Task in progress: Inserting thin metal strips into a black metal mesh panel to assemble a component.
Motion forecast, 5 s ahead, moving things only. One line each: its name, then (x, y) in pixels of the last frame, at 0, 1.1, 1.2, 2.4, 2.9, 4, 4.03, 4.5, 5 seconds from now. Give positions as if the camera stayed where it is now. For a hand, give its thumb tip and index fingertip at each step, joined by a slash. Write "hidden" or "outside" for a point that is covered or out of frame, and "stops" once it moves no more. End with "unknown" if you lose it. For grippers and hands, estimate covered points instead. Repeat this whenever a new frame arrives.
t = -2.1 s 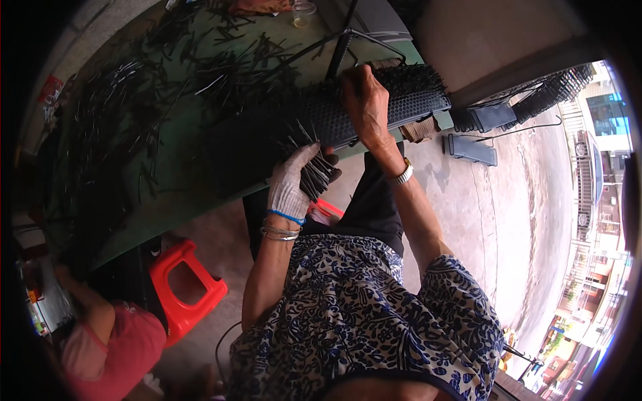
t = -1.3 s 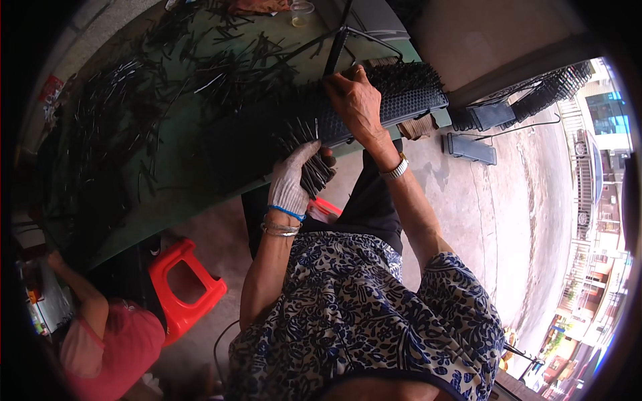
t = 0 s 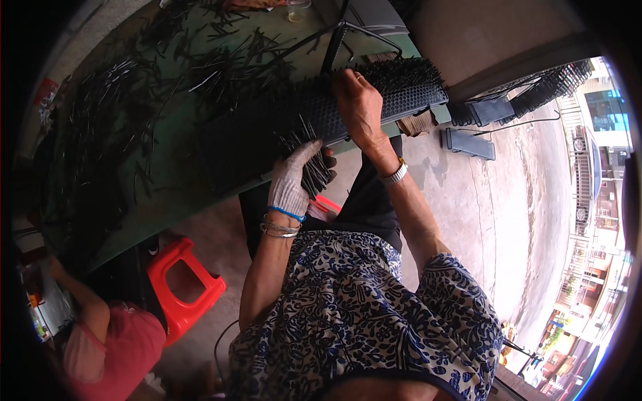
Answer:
thin dark metal strip: hidden (326, 147) (342, 116) hidden hidden hidden hidden hidden hidden
thin dark metal strip: hidden hidden hidden hidden hidden (333, 147) (335, 143) (350, 121) (340, 149)
left hand: (314, 141)/(321, 144) (316, 144)/(325, 141) (310, 142)/(319, 140) (315, 142)/(322, 144) (317, 144)/(323, 147) (322, 149)/(328, 149) (319, 148)/(326, 149) (315, 143)/(320, 143) (332, 154)/(336, 154)
right hand: (337, 82)/(339, 77) (337, 123)/(333, 120) (354, 105)/(351, 103) (343, 87)/(343, 83) (331, 88)/(329, 77) (342, 122)/(337, 121) (346, 118)/(342, 117) (366, 101)/(362, 101) (350, 121)/(349, 124)

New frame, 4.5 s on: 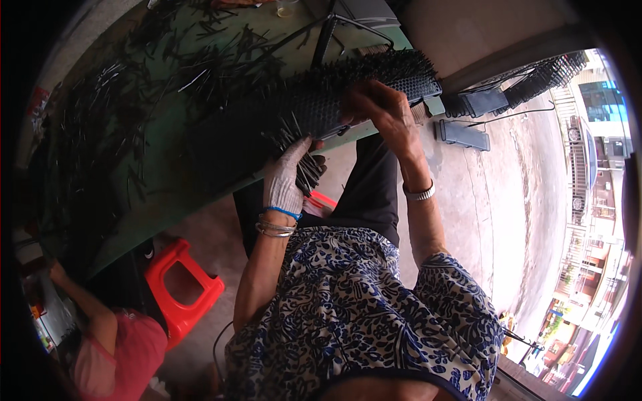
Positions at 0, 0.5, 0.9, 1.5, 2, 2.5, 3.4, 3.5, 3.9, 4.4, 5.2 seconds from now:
thin dark metal strip: (342, 115) (333, 144) (333, 142) hidden hidden hidden hidden hidden hidden hidden hidden
thin dark metal strip: hidden hidden hidden hidden hidden hidden hidden hidden hidden (316, 144) (334, 88)
left hand: (308, 139)/(313, 139) (326, 150)/(329, 149) (325, 153)/(328, 152) (309, 141)/(318, 134) (306, 139)/(312, 139) (305, 140)/(311, 142) (302, 140)/(308, 144) (302, 140)/(308, 143) (306, 140)/(312, 141) (310, 143)/(315, 144) (308, 140)/(313, 138)
right hand: (358, 94)/(354, 95) (342, 116)/(341, 118) (343, 120)/(342, 122) (335, 74)/(337, 70) (331, 73)/(334, 71) (327, 74)/(329, 74) (316, 81)/(317, 70) (316, 82)/(318, 72) (310, 125)/(309, 124) (317, 119)/(316, 122) (338, 78)/(340, 75)

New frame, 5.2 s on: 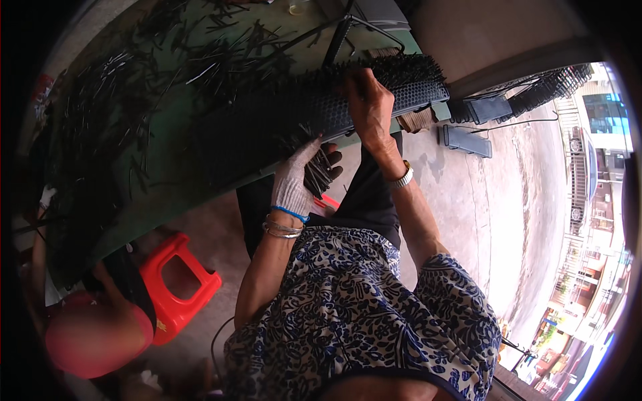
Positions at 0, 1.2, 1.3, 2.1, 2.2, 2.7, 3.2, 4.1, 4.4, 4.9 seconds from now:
thin dark metal strip: hidden hidden hidden (331, 152) (334, 147) (332, 147) (351, 121) hidden hidden hidden
left hand: (317, 139)/(322, 137) (318, 140)/(328, 139) (318, 140)/(328, 138) (319, 144)/(326, 143) (322, 144)/(327, 142) (325, 144)/(329, 143) (319, 142)/(326, 140) (325, 142)/(331, 141) (326, 142)/(333, 141) (332, 145)/(340, 144)
right hand: (350, 79)/(352, 76) (326, 129)/(324, 128) (326, 128)/(325, 128) (331, 122)/(331, 124) (333, 120)/(336, 123) (337, 124)/(333, 123) (358, 110)/(355, 109) (354, 92)/(354, 87) (349, 94)/(349, 78) (340, 130)/(337, 128)

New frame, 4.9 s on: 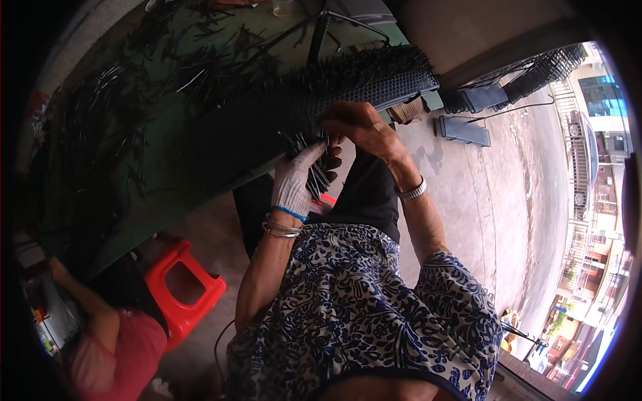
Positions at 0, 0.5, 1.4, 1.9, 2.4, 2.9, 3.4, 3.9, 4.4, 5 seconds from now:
thin dark metal strip: hidden (332, 142) (360, 93) hidden hidden hidden hidden hidden hidden hidden
thin dark metal strip: hidden hidden hidden hidden hidden hidden hidden (332, 146) (347, 91) hidden
right hand: (327, 125)/(324, 124) (331, 123)/(332, 126) (363, 83)/(364, 83) (358, 85)/(361, 84) (348, 86)/(349, 81) (343, 95)/(346, 86) (331, 130)/(333, 130) (335, 127)/(335, 126) (348, 84)/(354, 84) (343, 79)/(347, 80)

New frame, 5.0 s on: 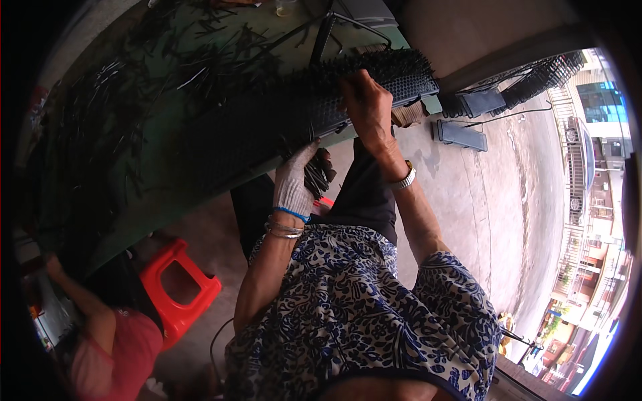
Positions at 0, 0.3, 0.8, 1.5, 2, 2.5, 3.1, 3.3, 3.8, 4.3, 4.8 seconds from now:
bundle of thin dark metal strips: (314, 170) (313, 169) (312, 168) (313, 174) (319, 175) (318, 174) (316, 173) (313, 174) (314, 172) (327, 177) (312, 178)
thin dark metal strip: hidden hidden (321, 141) (357, 108) hidden hidden hidden hidden hidden hidden hidden
thin dark metal strip: hidden hidden hidden hidden hidden hidden hidden hidden hidden (341, 153) (353, 109)
left hand: (312, 142)/(318, 143) (314, 143)/(320, 143) (316, 146)/(323, 145) (312, 142)/(316, 140) (314, 144)/(321, 144) (313, 142)/(319, 144) (313, 141)/(316, 145) (314, 140)/(317, 144) (322, 145)/(324, 148) (342, 162)/(348, 162) (310, 143)/(319, 142)
right hand: (345, 81)/(349, 82) (335, 86)/(335, 82) (319, 127)/(315, 119) (362, 97)/(361, 96) (359, 82)/(361, 81) (352, 85)/(351, 80) (345, 92)/(342, 85) (340, 91)/(336, 82) (330, 105)/(331, 92) (346, 136)/(340, 136) (360, 100)/(356, 102)

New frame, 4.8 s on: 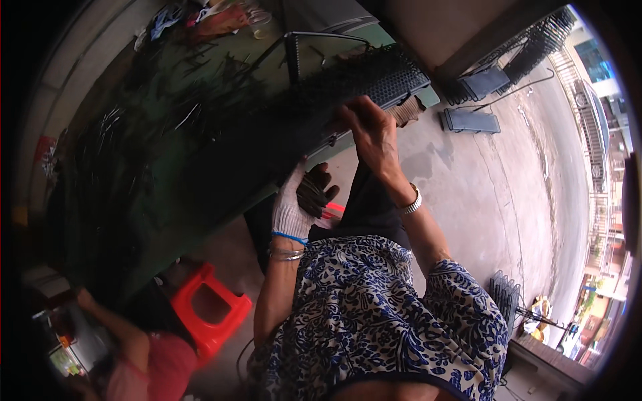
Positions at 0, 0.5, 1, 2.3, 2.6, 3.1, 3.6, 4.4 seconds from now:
bundle of thin dark metal strips: (310, 195) (313, 197) (303, 194) (294, 192) (294, 189) (296, 192) (311, 192) (305, 195)
thin dark metal strip: hidden hidden hidden hidden hidden (299, 164) (306, 100) hidden
left hand: (302, 162)/(312, 160) (304, 167)/(312, 164) (301, 167)/(307, 166) (287, 163)/(295, 165) (289, 163)/(297, 162) (298, 165)/(305, 161) (297, 159)/(306, 157) (295, 166)/(301, 164)
right hand: (340, 111)/(337, 114) (297, 94)/(294, 90) (292, 98)/(287, 91) (287, 100)/(283, 91) (284, 99)/(282, 87) (295, 152)/(293, 150) (308, 92)/(310, 87) (297, 99)/(297, 92)

